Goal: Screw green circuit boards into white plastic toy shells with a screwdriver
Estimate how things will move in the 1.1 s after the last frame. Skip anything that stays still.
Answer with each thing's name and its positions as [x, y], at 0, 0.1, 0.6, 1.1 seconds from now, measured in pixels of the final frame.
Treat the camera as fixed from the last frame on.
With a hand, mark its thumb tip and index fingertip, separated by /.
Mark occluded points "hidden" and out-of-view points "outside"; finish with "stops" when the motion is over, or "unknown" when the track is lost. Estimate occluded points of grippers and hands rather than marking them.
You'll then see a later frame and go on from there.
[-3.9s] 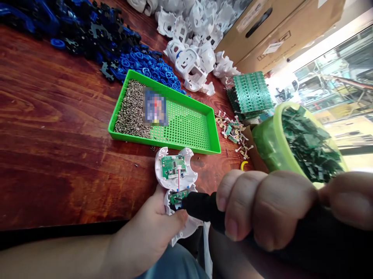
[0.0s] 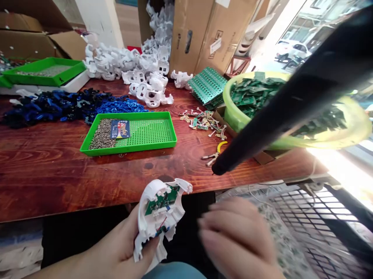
white plastic toy shell: [160, 217] [171, 218] [211, 219] [226, 216]
left hand: [166, 232]/[170, 199] [176, 236]/[177, 194] [208, 243]/[222, 199] [219, 236]/[234, 210]
right hand: [210, 223]/[195, 225] [201, 238]/[187, 233] [235, 244]/[227, 240] [245, 231]/[241, 222]

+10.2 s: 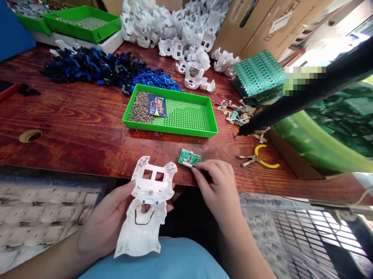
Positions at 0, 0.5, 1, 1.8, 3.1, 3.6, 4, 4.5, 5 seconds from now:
white plastic toy shell: [147, 203] [169, 216] [168, 216] [163, 216] [79, 182] [78, 169] [106, 178] [143, 191] [155, 197]
square green circuit board: [189, 158] [173, 191] [174, 193] [166, 195] [79, 158] [74, 150] [97, 158] [136, 167] [149, 172]
small round blue plastic piece: hidden hidden hidden hidden hidden hidden [111, 189] [153, 199] [165, 205]
left hand: [138, 180]/[162, 177] [164, 201]/[180, 190] [173, 206]/[183, 190] [171, 205]/[172, 186] [68, 182]/[95, 156] [61, 192]/[93, 158] [113, 197]/[112, 157] [146, 215]/[146, 170] [164, 219]/[155, 170]
right hand: [194, 170]/[193, 169] [184, 209]/[182, 204] [184, 208]/[181, 207] [194, 200]/[196, 183] unknown

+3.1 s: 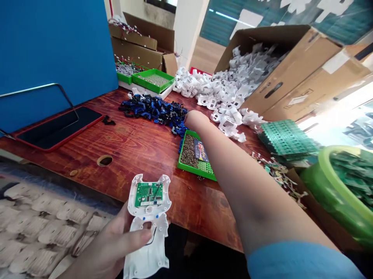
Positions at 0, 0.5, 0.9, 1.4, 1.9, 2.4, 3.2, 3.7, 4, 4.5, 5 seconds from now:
white plastic toy shell: [149, 221] [152, 208] [168, 222] [201, 247] [212, 258] [212, 258] outside [225, 277] outside outside outside
square green circuit board: [149, 194] [149, 186] [162, 196] [194, 215] [206, 224] [208, 226] [226, 248] [224, 241] [226, 243] [229, 253] [221, 247]
small round blue plastic piece: hidden hidden [183, 240] [222, 265] [225, 274] hidden hidden outside outside outside outside
left hand: [151, 224]/[154, 191] [148, 235]/[157, 194] [181, 249]/[170, 196] outside/[199, 219] outside/[207, 222] outside/[215, 231] outside/[230, 257] outside/[230, 245] outside/[230, 241] outside/[251, 274] outside/[223, 245]

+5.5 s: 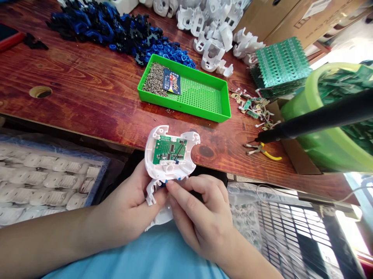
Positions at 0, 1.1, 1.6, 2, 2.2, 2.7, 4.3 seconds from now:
white plastic toy shell: [167, 175] [169, 166] [187, 141] [191, 134] [192, 131] [183, 132] [180, 131]
square green circuit board: [170, 150] [169, 144] [185, 125] [188, 120] [189, 117] [183, 119] [180, 120]
small round blue plastic piece: [163, 184] [165, 173] [178, 147] [181, 141] [182, 138] [177, 140] [177, 140]
narrow green circuit board with wire: hidden hidden hidden hidden hidden [265, 195] [190, 173]
left hand: [170, 185]/[173, 149] [175, 176]/[173, 153] [189, 144]/[180, 126] [184, 143]/[169, 108] [188, 144]/[167, 110] [183, 149]/[157, 116] [170, 173]/[191, 162]
right hand: [177, 198]/[171, 184] [231, 184]/[233, 176] [271, 128]/[272, 129] [262, 124]/[265, 121] [273, 129]/[274, 127] [267, 197]/[270, 190] [198, 181]/[202, 171]

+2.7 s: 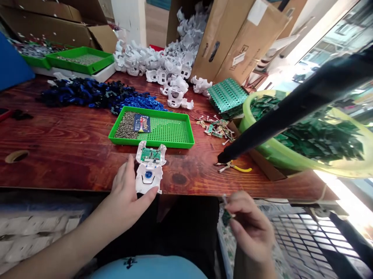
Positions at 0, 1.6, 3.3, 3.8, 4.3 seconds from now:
narrow green circuit board with wire: [227, 215] [150, 210] hidden [173, 173] [167, 188]
small black plastic bracket: hidden hidden [84, 105] [152, 170] [158, 198]
left hand: [153, 183]/[129, 156] [133, 214]/[147, 199] [87, 109]/[86, 104] [145, 183]/[142, 182] [165, 204]/[165, 192]
right hand: [230, 216]/[228, 209] [163, 216]/[158, 206] unknown

